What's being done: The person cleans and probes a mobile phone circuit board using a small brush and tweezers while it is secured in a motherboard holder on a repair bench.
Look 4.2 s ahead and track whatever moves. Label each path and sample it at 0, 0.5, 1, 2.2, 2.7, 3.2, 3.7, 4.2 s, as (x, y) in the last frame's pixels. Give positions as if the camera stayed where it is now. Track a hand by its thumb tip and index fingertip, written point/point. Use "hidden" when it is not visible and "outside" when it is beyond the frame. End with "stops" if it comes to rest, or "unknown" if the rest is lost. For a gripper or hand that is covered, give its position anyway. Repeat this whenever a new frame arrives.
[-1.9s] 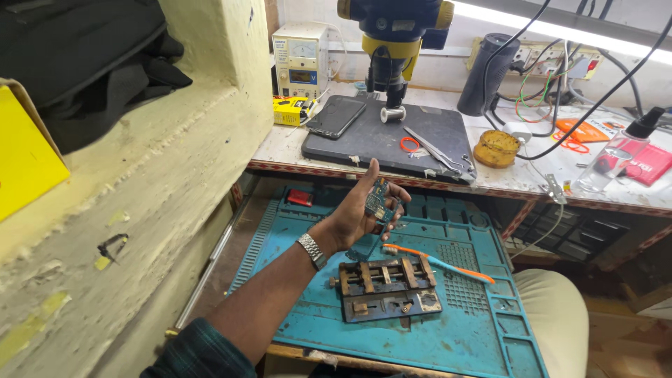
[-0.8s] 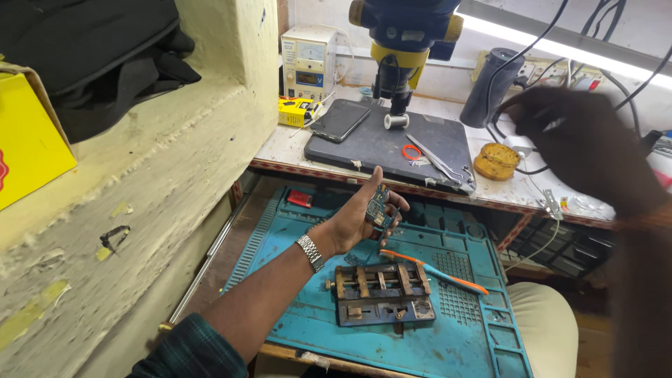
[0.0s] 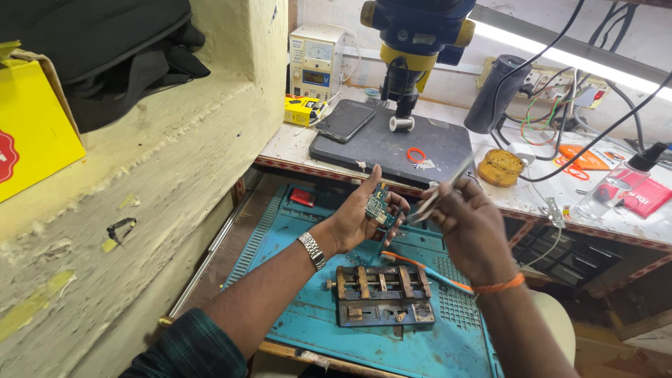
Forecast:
metal tweezers: (443, 189) (444, 215) stops
right hand: (446, 189)/(442, 186) (421, 220)/(421, 208) (422, 222)/(419, 208) (426, 219)/(422, 209) stops

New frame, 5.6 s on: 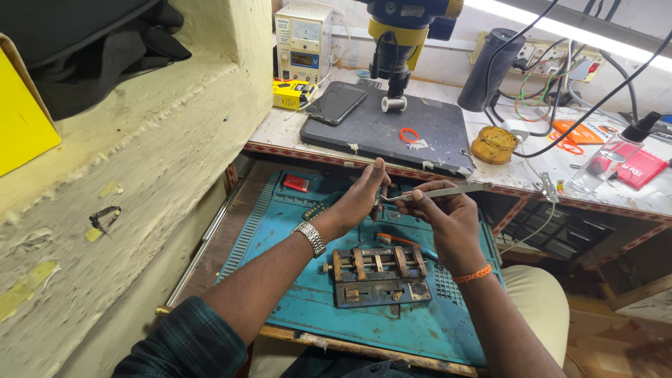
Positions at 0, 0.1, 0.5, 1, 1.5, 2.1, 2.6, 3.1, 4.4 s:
right hand: (418, 193)/(415, 191) (418, 193)/(416, 191) (420, 193)/(417, 192) (418, 194)/(417, 187) (424, 192)/(424, 187) (421, 192)/(422, 189) (421, 193)/(425, 189) stops

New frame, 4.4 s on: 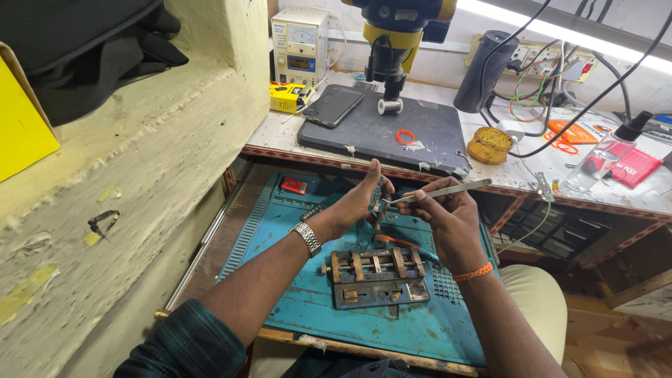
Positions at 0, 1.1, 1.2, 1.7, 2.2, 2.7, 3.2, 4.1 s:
left hand: (371, 164)/(389, 197) (374, 165)/(391, 198) (373, 165)/(390, 198) (376, 168)/(391, 199) (359, 153)/(391, 194) (356, 150)/(392, 193) stops

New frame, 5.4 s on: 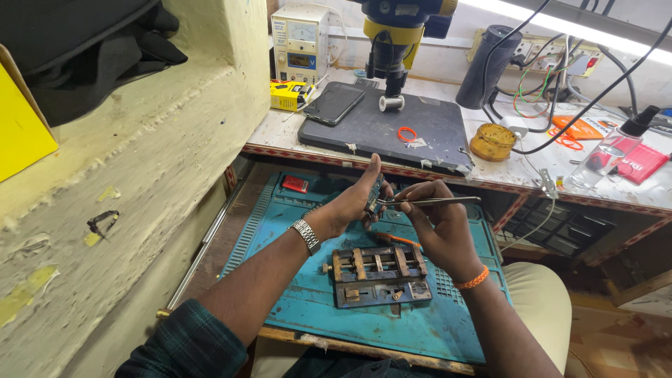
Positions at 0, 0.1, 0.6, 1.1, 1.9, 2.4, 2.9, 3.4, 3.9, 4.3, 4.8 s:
small green-blue circuit board: (375, 196) (375, 197) (376, 200) (372, 192) (372, 195) (367, 187) stops
metal tweezers: (432, 201) (427, 203) (422, 210) (426, 208) (425, 205) (447, 191) (437, 190) stops
left hand: (373, 157)/(387, 202) (375, 159)/(387, 202) (376, 161)/(385, 204) (363, 152)/(387, 193) (370, 155)/(387, 196) (355, 145)/(388, 189) stops
right hand: (403, 206)/(407, 199) (401, 208)/(406, 202) (397, 210)/(399, 208) (401, 204)/(407, 203) (401, 208)/(406, 203) (420, 190)/(429, 188) (421, 191)/(419, 181) (419, 193)/(417, 186) stops

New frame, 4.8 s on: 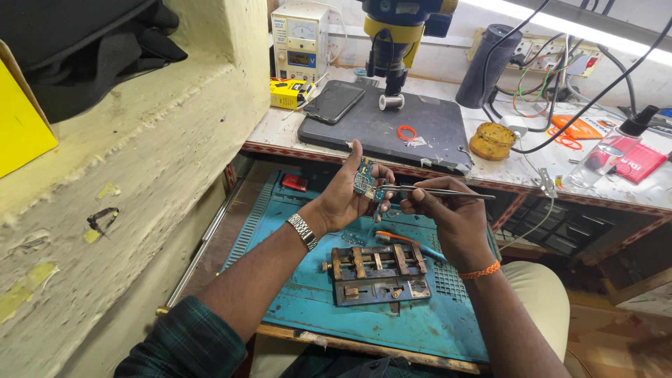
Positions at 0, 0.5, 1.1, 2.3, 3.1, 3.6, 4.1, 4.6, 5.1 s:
metal tweezers: (438, 191) (436, 192) (407, 224) (434, 197) (432, 198) (405, 227) (422, 212) (431, 199) (432, 199)
left hand: (351, 140)/(390, 183) (351, 140)/(389, 184) (340, 140)/(381, 176) (345, 137)/(386, 177) (349, 138)/(389, 178) (340, 139)/(381, 172) (340, 136)/(382, 171) (349, 137)/(388, 178) (350, 138)/(390, 180)
right hand: (418, 193)/(417, 186) (416, 194)/(415, 187) (386, 218)/(388, 206) (412, 198)/(412, 189) (411, 198)/(410, 194) (383, 217)/(387, 208) (396, 208)/(403, 200) (408, 199)/(410, 191) (410, 201)/(411, 191)

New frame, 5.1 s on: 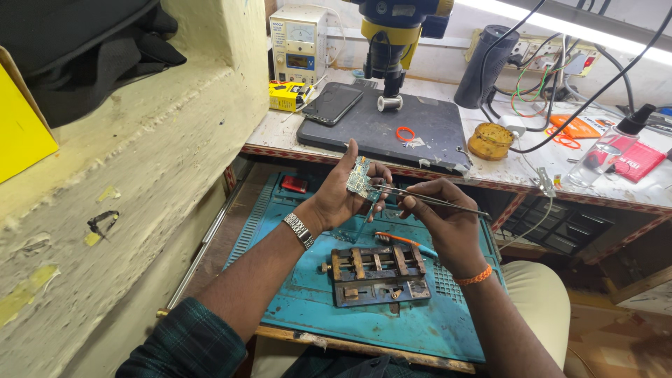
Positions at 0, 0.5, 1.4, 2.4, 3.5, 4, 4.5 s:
metal tweezers: (430, 200) (435, 198) (431, 197) (427, 198) (402, 234) (391, 235) (418, 207)
right hand: (408, 202)/(409, 191) (412, 200)/(413, 191) (411, 199)/(410, 193) (409, 197)/(407, 195) (382, 222)/(385, 216) (383, 238)/(377, 221) (395, 206)/(400, 198)

